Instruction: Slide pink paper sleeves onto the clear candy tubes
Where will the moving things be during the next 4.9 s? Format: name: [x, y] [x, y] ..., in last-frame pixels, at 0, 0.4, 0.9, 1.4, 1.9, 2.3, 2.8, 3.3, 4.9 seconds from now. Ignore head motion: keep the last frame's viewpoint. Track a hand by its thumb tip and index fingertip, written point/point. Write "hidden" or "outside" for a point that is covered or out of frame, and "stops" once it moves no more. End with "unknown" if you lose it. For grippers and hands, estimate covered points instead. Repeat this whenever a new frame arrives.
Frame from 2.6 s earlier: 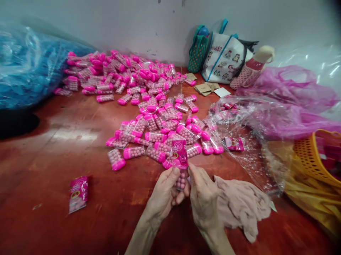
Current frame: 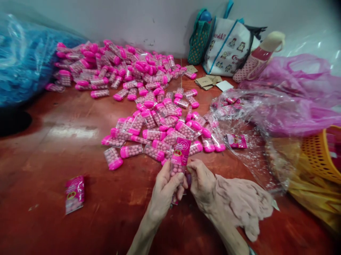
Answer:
clear candy tube with pink cap: [177, 169] [183, 171] [185, 174] [182, 171] [184, 175] [185, 190] [180, 191] [182, 181] [101, 194]
pink printed sleeve: [181, 153] [193, 154] [200, 162] [188, 158] [182, 155] [178, 167] [169, 174] [179, 173] [103, 191]
left hand: [182, 172]/[183, 172] [188, 177]/[189, 178] [190, 180]/[191, 175] [187, 175]/[185, 177] [178, 171]/[179, 173] [189, 174]/[193, 176] [184, 181]/[184, 181] [184, 183]/[194, 186] [114, 200]/[105, 186]
right hand: [190, 169]/[186, 173] [189, 160]/[185, 158] [190, 161]/[186, 160] [177, 177]/[179, 171] [184, 183]/[175, 182] [189, 199]/[179, 198] [184, 202]/[174, 202] [183, 197]/[178, 199] [233, 193]/[227, 191]

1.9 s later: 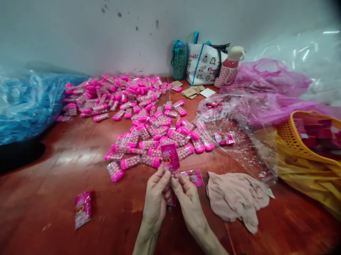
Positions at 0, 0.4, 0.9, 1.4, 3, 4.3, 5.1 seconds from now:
clear candy tube with pink cap: [173, 174] [172, 184] [170, 186] [171, 178] [102, 202] [100, 208] [100, 208]
pink printed sleeve: [170, 157] [165, 165] [159, 173] [168, 172] [103, 199] [100, 206] [100, 206]
pink printed sleeve: [193, 178] [193, 178] [193, 178] [193, 178] [193, 178] [190, 179] [185, 180]
beige cloth: [238, 197] [238, 197] [238, 197] [238, 197] [239, 190] [240, 194] [240, 194]
left hand: [168, 171]/[169, 173] [175, 172]/[181, 173] [172, 179]/[174, 179] [174, 181]/[183, 182] [116, 204]/[108, 193] [177, 188]/[181, 180] [182, 186]/[180, 198]
right hand: [173, 180]/[167, 182] [178, 193]/[173, 195] [175, 198]/[169, 201] [174, 193]/[171, 197] [224, 186]/[221, 187] [198, 177]/[198, 178] [191, 176]/[188, 180]

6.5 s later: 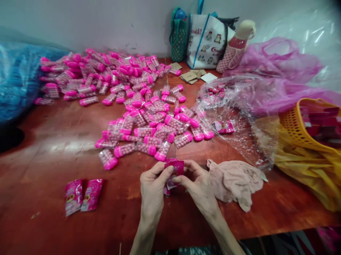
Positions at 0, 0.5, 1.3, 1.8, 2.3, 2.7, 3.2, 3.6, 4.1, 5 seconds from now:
clear candy tube with pink cap: [183, 139] [183, 139] [183, 139] [183, 139] [187, 144] [173, 160] [172, 165] [175, 164] [173, 168] [169, 165]
pink printed sleeve: [175, 168] [172, 166] [171, 166] [164, 167] [146, 161] [147, 158] [152, 157] [155, 157] [156, 157] [158, 152]
left hand: [173, 167]/[175, 164] [169, 167]/[168, 164] [167, 172]/[161, 173] [164, 167]/[164, 167] [144, 156]/[142, 155] [145, 152]/[144, 151] [150, 152]/[151, 150] [155, 152]/[157, 148] [162, 157]/[153, 146] [165, 159]/[169, 156]
right hand: [176, 175]/[175, 169] [173, 177]/[170, 175] [178, 171]/[173, 178] [178, 169]/[173, 176] [184, 148]/[183, 142] [174, 164]/[171, 159] [173, 171]/[168, 167] [176, 170]/[175, 153] [175, 173]/[172, 160] [170, 172]/[168, 162]

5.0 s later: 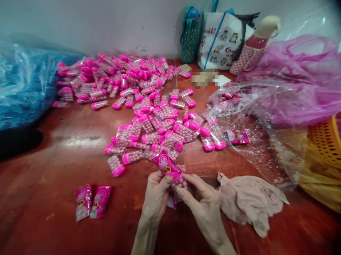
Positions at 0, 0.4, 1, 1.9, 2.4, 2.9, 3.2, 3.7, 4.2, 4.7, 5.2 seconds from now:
clear candy tube with pink cap: [178, 181] [178, 181] [175, 182] [178, 180] [177, 182] [175, 183] [178, 183] [178, 180] [181, 173] [174, 179] [175, 179]
pink printed sleeve: [167, 165] [168, 164] [163, 163] [170, 160] [168, 161] [167, 163] [170, 160] [171, 161] [183, 162] [174, 170] [173, 173]
left hand: [175, 175]/[179, 170] [175, 173]/[177, 171] [175, 172]/[181, 171] [173, 175]/[184, 175] [172, 176]/[180, 169] [177, 179]/[184, 169] [172, 175]/[181, 167] [177, 177]/[182, 168] [185, 180]/[180, 167] [173, 169]/[181, 172] [171, 179]/[178, 176]
right hand: [179, 189]/[178, 177] [178, 188]/[177, 176] [176, 188]/[172, 191] [184, 185]/[178, 195] [182, 185]/[178, 197] [180, 186]/[173, 192] [183, 183]/[177, 196] [194, 181]/[186, 184] [185, 174]/[179, 172] [175, 192]/[173, 177] [177, 189]/[172, 190]

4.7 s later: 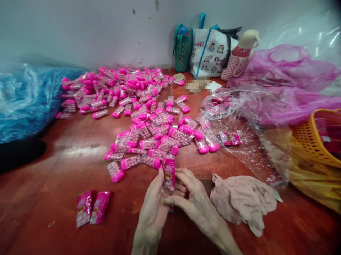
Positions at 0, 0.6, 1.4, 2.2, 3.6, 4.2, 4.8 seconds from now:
clear candy tube with pink cap: [169, 181] [171, 181] [109, 217] stops
pink printed sleeve: [169, 173] [169, 175] [110, 214] stops
pink printed sleeve: hidden hidden [179, 187] [183, 184] [197, 173] [184, 183] [181, 183]
left hand: [168, 171]/[175, 174] [166, 181]/[172, 178] unknown
right hand: [169, 193]/[167, 178] [172, 190]/[167, 192] [216, 187]/[216, 185] [187, 181]/[190, 182] [197, 178]/[193, 179] [188, 190]/[179, 189] [185, 186]/[183, 199]

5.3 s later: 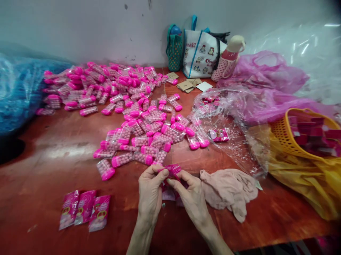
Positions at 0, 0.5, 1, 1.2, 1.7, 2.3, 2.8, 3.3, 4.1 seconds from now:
pink printed sleeve: [170, 172] [173, 173] [163, 181] [159, 180] [159, 179] [157, 175] [160, 174] [161, 171] [158, 173]
clear candy tube with pink cap: [202, 138] [202, 138] [201, 136] [191, 151] [186, 156] [178, 181] [176, 182] [180, 177] [178, 179]
clear candy tube with pink cap: [192, 141] [192, 141] [192, 141] [183, 146] [179, 144] stops
left hand: [168, 170]/[164, 173] [171, 176]/[169, 177] [159, 171]/[155, 178] [155, 168]/[151, 174] [153, 166]/[152, 170] [148, 167]/[145, 168] [150, 166]/[149, 168] [155, 167]/[160, 166] [160, 170]/[161, 162]
right hand: [170, 180]/[168, 182] [176, 181]/[167, 179] [194, 152]/[195, 140] [187, 169]/[185, 154] [191, 165]/[185, 156] [175, 186]/[179, 174] [173, 187]/[174, 174] [182, 182]/[179, 168] [177, 186]/[180, 169]

